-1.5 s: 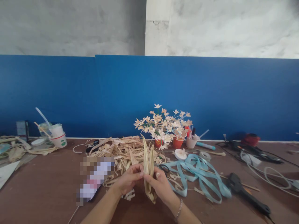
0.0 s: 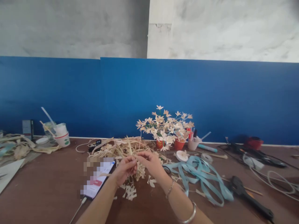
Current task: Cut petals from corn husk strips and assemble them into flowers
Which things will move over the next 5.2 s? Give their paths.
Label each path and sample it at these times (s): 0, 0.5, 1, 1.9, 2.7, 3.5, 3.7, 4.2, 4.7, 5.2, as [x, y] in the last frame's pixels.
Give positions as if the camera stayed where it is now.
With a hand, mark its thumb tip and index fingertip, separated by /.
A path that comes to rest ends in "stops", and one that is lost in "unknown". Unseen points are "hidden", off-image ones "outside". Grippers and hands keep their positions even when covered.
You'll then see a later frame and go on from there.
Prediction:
thin corn husk strip: [138, 154] [143, 162] [148, 165] [149, 171] [149, 169] [149, 169] [148, 168] [148, 169] [149, 166] [150, 167]
left hand: [137, 161]/[134, 164] [141, 161]/[142, 161] [146, 164]/[147, 178] [145, 174]/[149, 176] [146, 173]/[151, 173] [148, 168]/[146, 173] [146, 166]/[143, 171] [148, 169]/[145, 172] [145, 165]/[141, 170] [146, 168]/[148, 164]
right hand: [139, 157]/[137, 158] [148, 165]/[149, 170] [155, 173]/[151, 171] [151, 172]/[151, 180] [149, 170]/[151, 175] [150, 172]/[150, 167] [150, 172]/[149, 168] [150, 172]/[151, 175] [154, 166]/[156, 172] [154, 167]/[156, 173]

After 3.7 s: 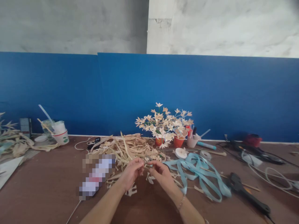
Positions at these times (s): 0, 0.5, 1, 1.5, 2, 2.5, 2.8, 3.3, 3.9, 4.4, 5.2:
thin corn husk strip: [147, 165] [147, 166] [148, 163] [149, 164] [149, 167] [149, 165] [146, 167] [148, 167] [151, 169] [150, 173] [150, 172]
left hand: [145, 163]/[142, 167] [146, 165]/[143, 169] [144, 162]/[140, 167] [145, 164]/[146, 161] [147, 169]/[148, 170] [146, 165]/[147, 169] [147, 161]/[148, 167] [150, 166]/[150, 172] [152, 167]/[152, 168] [153, 170]/[151, 174] [154, 172]/[153, 177]
right hand: [149, 169]/[148, 165] [149, 169]/[149, 172] [153, 162]/[155, 169] [153, 164]/[154, 170] [151, 166]/[152, 171] [152, 164]/[154, 170] [146, 170]/[146, 176] [150, 167]/[147, 168] [153, 164]/[153, 168] [151, 166]/[150, 170] [152, 164]/[153, 170]

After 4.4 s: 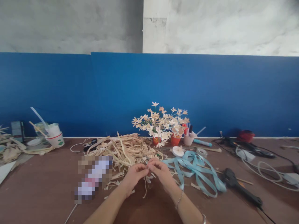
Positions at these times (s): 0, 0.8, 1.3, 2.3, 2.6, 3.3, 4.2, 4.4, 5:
black hot glue gun: [233, 183] [233, 183] [233, 183] [232, 181] [218, 180] [162, 174] [163, 166] [162, 168] [160, 170]
left hand: [151, 170]/[149, 174] [152, 171]/[150, 176] [150, 171]/[149, 174] [150, 169]/[149, 171] [151, 169]/[149, 171] [149, 167]/[147, 170] [154, 175]/[149, 178] [154, 175]/[152, 176] [154, 173]/[152, 179]
right hand: [149, 165]/[148, 170] [149, 163]/[151, 169] [154, 159]/[154, 165] [236, 187]/[234, 182] unknown

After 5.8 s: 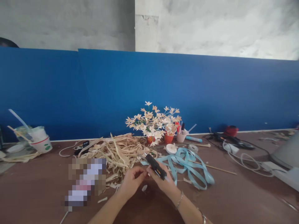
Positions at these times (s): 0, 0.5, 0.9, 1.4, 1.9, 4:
thin corn husk strip: [146, 172] [146, 172] [146, 171] [140, 166] [140, 165] [138, 163]
black hot glue gun: [156, 167] [157, 167] [158, 167] [158, 168] [153, 172] [214, 171]
left hand: [148, 172]/[148, 177] [147, 172]/[148, 177] [146, 173]/[147, 176] [142, 165]/[142, 169] [141, 163]/[141, 168] [138, 163]/[139, 166]
right hand: [149, 169]/[149, 171] [148, 169]/[148, 171] [149, 168]/[151, 170] [151, 168]/[152, 169] [150, 173]/[153, 176] [208, 169]/[209, 170]

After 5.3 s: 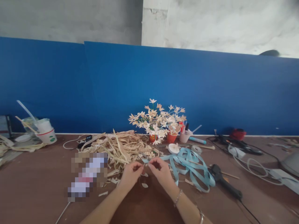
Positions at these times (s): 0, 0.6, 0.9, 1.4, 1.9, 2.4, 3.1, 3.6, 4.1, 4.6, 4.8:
right hand: [150, 164]/[150, 165] [151, 166]/[150, 167] [151, 166]/[149, 167] [153, 161]/[150, 155] [150, 163]/[148, 165] [148, 165]/[146, 165] [148, 167]/[147, 168] [148, 164]/[149, 167] stops

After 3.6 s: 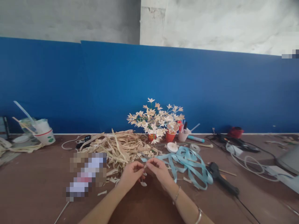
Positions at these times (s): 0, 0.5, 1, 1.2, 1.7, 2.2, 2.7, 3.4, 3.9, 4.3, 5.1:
left hand: [147, 169]/[145, 170] [145, 169]/[143, 170] [146, 169]/[144, 170] [145, 170]/[144, 170] [144, 171]/[146, 171] [143, 173]/[146, 175] [145, 170]/[144, 170] [146, 172]/[146, 174] [147, 173]/[147, 177] [148, 172]/[148, 175] [143, 162]/[142, 163]
right hand: [146, 163]/[148, 166] [148, 163]/[148, 166] [148, 163]/[148, 166] [148, 163]/[149, 167] [148, 163]/[150, 168] [148, 163]/[150, 169] [149, 162]/[152, 167] [149, 162]/[150, 167] [149, 161]/[152, 167] [149, 161]/[152, 167] [220, 181]/[219, 176]

